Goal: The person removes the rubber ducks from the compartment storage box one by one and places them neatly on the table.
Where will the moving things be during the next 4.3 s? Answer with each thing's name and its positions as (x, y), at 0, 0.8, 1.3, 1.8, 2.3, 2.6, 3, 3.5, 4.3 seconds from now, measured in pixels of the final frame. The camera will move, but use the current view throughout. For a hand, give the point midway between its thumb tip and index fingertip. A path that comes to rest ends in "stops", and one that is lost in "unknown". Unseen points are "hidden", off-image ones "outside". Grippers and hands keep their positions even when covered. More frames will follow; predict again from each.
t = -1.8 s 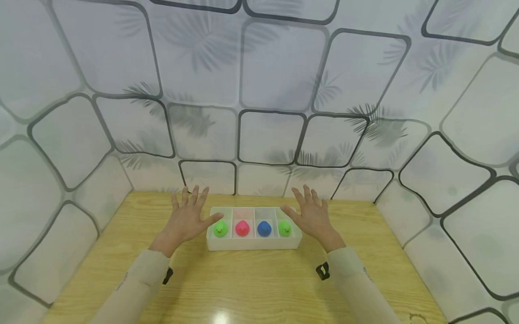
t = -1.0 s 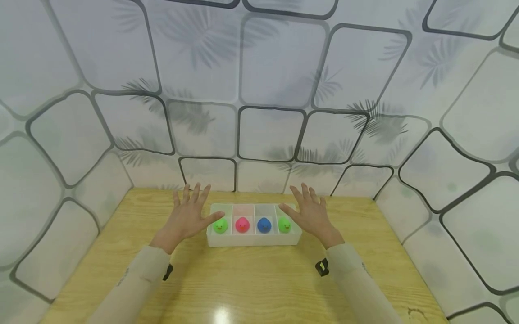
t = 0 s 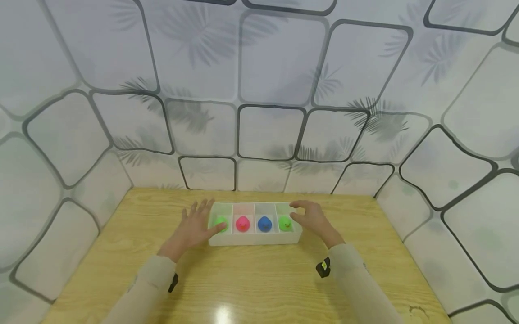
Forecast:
green rubber duck: (285, 223) (285, 223) (286, 223) (286, 223) (285, 222) (286, 222) (286, 219) (288, 217) (300, 209)
right hand: (290, 209) (286, 219) (284, 221) (283, 223) (283, 223) (284, 222) (285, 221) (287, 217) (299, 208)

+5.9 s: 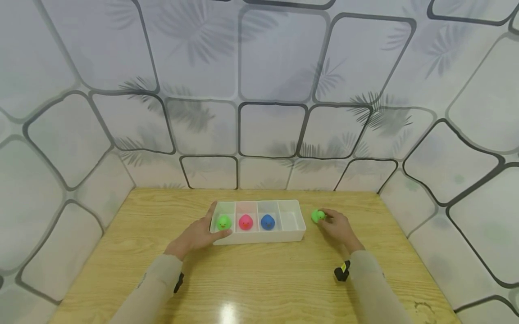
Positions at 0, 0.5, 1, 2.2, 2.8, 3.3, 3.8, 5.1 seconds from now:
right hand: (319, 215) (318, 217) (318, 217) (294, 204) (280, 209) (270, 215) (267, 221) (265, 222)

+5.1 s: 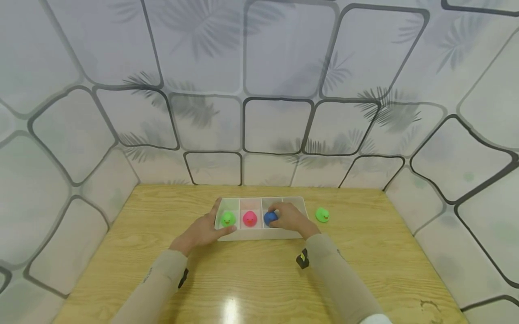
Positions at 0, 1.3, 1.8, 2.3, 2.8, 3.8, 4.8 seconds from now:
blue rubber duck: (271, 218) (280, 208) (290, 204) (300, 203) (311, 203) (333, 206) (339, 214)
right hand: (269, 219) (275, 209) (287, 204) (299, 203) (311, 201) (334, 204) (339, 214)

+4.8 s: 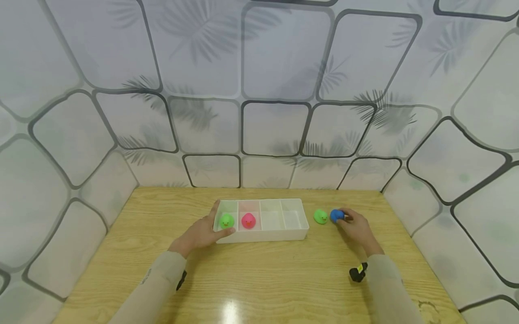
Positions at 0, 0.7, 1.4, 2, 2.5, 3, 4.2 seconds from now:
right hand: (337, 215) (336, 216) (326, 201) (300, 197) (280, 201) (263, 206) (249, 220)

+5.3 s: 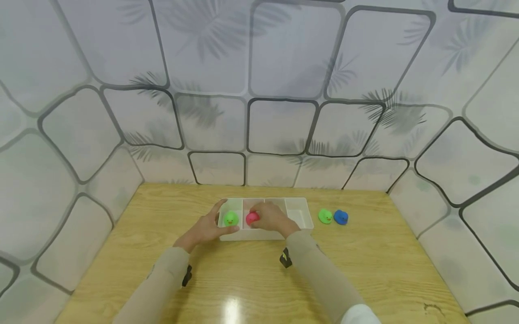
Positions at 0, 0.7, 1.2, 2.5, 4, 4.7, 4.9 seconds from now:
pink rubber duck: (252, 219) (253, 217) (257, 208) (279, 202) (335, 205) (353, 207) (355, 209)
right hand: (251, 221) (251, 219) (254, 210) (276, 203) (333, 204) (351, 206) (354, 207)

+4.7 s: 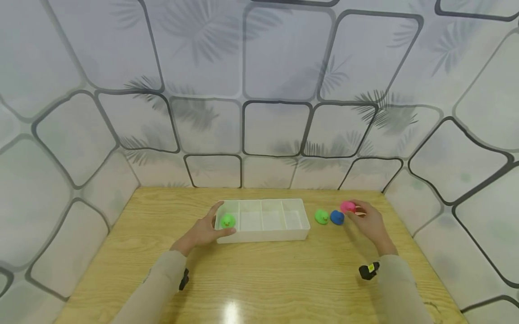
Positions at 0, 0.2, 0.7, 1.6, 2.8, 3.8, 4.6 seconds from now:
pink rubber duck: (348, 207) (350, 208) (352, 212) (350, 217) hidden (350, 217) (350, 217)
right hand: (347, 206) (350, 207) (352, 212) (350, 216) (331, 196) (276, 199) (244, 210)

